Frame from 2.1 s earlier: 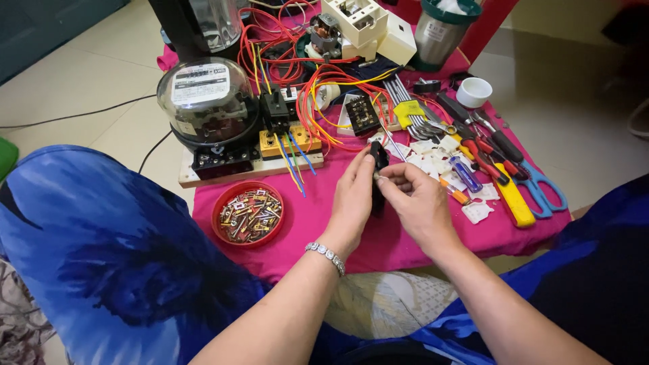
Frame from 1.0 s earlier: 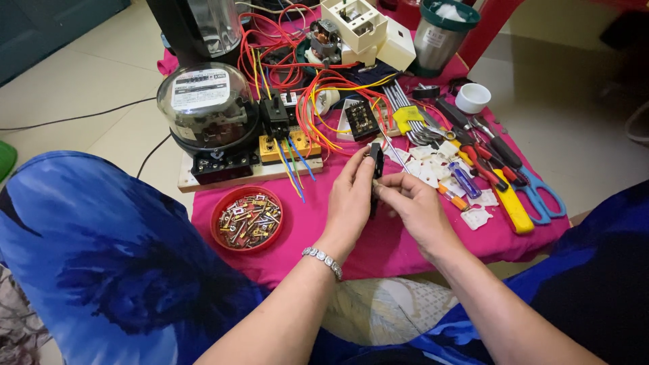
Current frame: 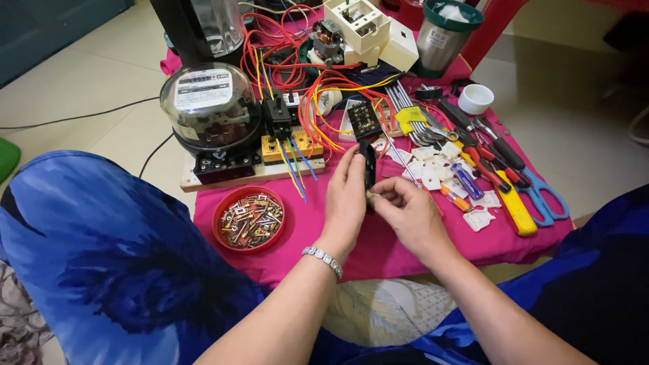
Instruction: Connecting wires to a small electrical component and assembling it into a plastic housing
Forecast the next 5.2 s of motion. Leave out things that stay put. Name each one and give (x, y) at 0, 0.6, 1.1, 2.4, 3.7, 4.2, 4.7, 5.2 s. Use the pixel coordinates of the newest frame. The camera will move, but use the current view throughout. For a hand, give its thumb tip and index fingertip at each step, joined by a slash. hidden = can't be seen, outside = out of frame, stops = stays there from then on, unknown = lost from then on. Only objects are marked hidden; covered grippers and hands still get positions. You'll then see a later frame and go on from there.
black rectangular electrical component: (368, 174) (383, 169) (382, 167) (378, 164) stops
small white wad of tissue: (369, 195) hidden hidden (378, 180) stops
left hand: (361, 156)/(361, 146) (379, 166)/(378, 149) (379, 164)/(376, 146) (374, 161)/(371, 145) stops
right hand: (373, 200)/(373, 193) (385, 191)/(381, 180) (383, 190)/(380, 179) (377, 187)/(377, 175) (381, 184)/(382, 176) (376, 189)/(378, 177) (375, 190)/(376, 182) (376, 186)/(374, 184)

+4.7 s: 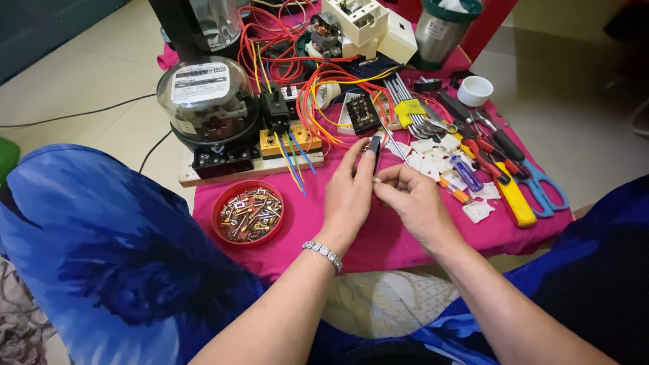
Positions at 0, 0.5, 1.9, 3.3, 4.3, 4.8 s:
small white wad of tissue: (376, 180) (376, 180) (395, 166) hidden (372, 182) hidden
left hand: (370, 156)/(369, 142) (370, 156)/(368, 143) (341, 134)/(353, 140) (379, 154)/(373, 139) (364, 140)/(363, 125) (370, 141)/(365, 125)
right hand: (374, 187)/(376, 179) (376, 183)/(374, 181) (398, 169)/(401, 167) (382, 179)/(380, 175) (378, 184)/(380, 175) (374, 187)/(379, 180)

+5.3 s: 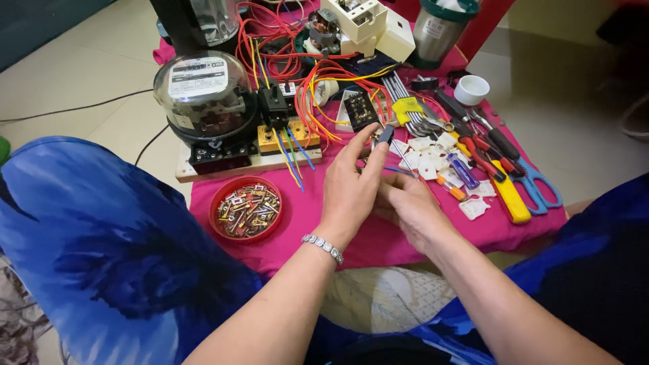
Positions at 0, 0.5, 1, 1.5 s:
black rectangular electrical component: (383, 152) (388, 155) (367, 148) (366, 145)
left hand: (385, 149)/(378, 126) (386, 156)/(379, 135) (366, 143)/(358, 124) (347, 128)/(353, 111)
right hand: (364, 182)/(369, 181) (389, 178)/(389, 173) (371, 195)/(371, 185) (421, 150)/(406, 162)

